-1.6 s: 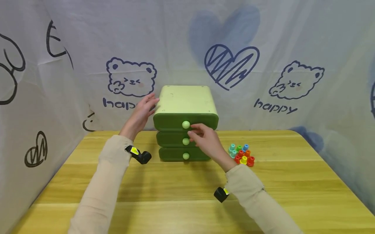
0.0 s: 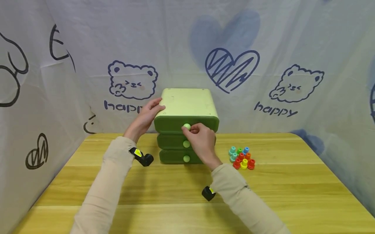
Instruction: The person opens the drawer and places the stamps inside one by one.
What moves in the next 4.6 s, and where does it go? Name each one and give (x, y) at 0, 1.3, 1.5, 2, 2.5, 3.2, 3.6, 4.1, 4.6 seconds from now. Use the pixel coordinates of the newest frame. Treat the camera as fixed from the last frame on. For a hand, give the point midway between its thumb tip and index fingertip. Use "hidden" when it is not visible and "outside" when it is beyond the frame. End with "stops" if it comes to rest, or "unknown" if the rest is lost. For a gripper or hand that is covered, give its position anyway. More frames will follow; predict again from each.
green drawer with round knob: (187, 125) (187, 133) (188, 135) (188, 139) (188, 144) (188, 151) (188, 154) stops
right hand: (185, 128) (185, 140) (186, 141) (186, 146) (187, 152) (186, 159) (185, 162) (186, 161) (223, 145)

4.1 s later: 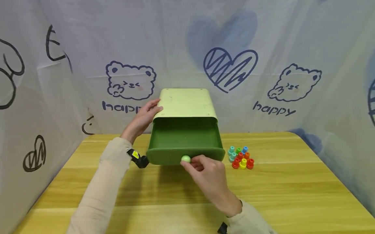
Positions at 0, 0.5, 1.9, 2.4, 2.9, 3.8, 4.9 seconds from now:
red stamp: (250, 164) (250, 164) (250, 164) (250, 163) (250, 164) (250, 143) (226, 122)
right hand: (185, 162) (222, 146) (245, 155) (244, 161) (246, 161) (244, 140) (223, 123)

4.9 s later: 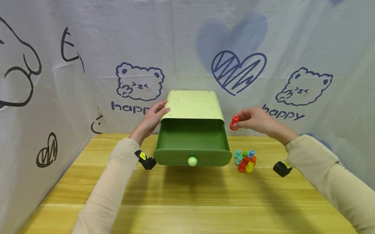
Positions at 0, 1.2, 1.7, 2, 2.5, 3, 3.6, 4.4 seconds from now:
red stamp: (234, 124) (192, 116) (180, 125) (180, 134) (182, 138) stops
right hand: (230, 125) (190, 118) (180, 127) (179, 134) (180, 138) (180, 138) (180, 137) (199, 125)

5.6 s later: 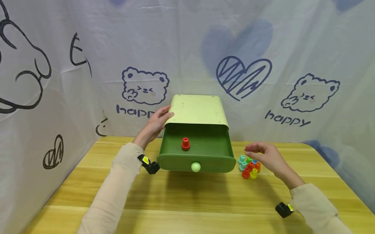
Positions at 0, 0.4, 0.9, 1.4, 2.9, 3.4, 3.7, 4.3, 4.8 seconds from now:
yellow stamp: (254, 174) (254, 174) (254, 174) (254, 174) (254, 166) (249, 161) (248, 154) (246, 139) (239, 126)
right hand: (241, 148) (247, 156) (249, 164) (249, 169) (249, 162) (244, 157) (242, 150) (241, 138) (235, 125)

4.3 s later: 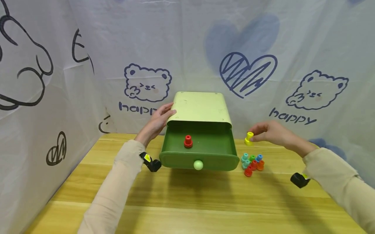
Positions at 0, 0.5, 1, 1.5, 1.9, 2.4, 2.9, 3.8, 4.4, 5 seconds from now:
yellow stamp: (249, 138) (243, 124) (227, 127) (208, 138) (204, 140) stops
right hand: (245, 136) (238, 123) (224, 125) (207, 136) (202, 138) (202, 139) (201, 138) (227, 128) (242, 133) (246, 154)

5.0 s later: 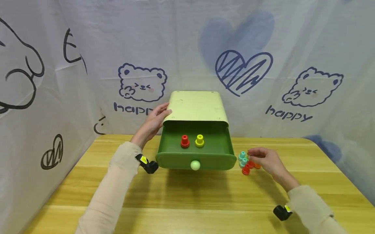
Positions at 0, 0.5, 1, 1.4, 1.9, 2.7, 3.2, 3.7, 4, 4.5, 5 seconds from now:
red stamp: (246, 170) (246, 170) (246, 170) (246, 169) (246, 170) (251, 158) (252, 148) (250, 141) (248, 136) (241, 129) (224, 130)
right hand: (243, 152) (243, 162) (242, 166) (242, 166) (242, 166) (245, 155) (247, 144) (244, 138) (244, 134) (236, 128) (221, 130)

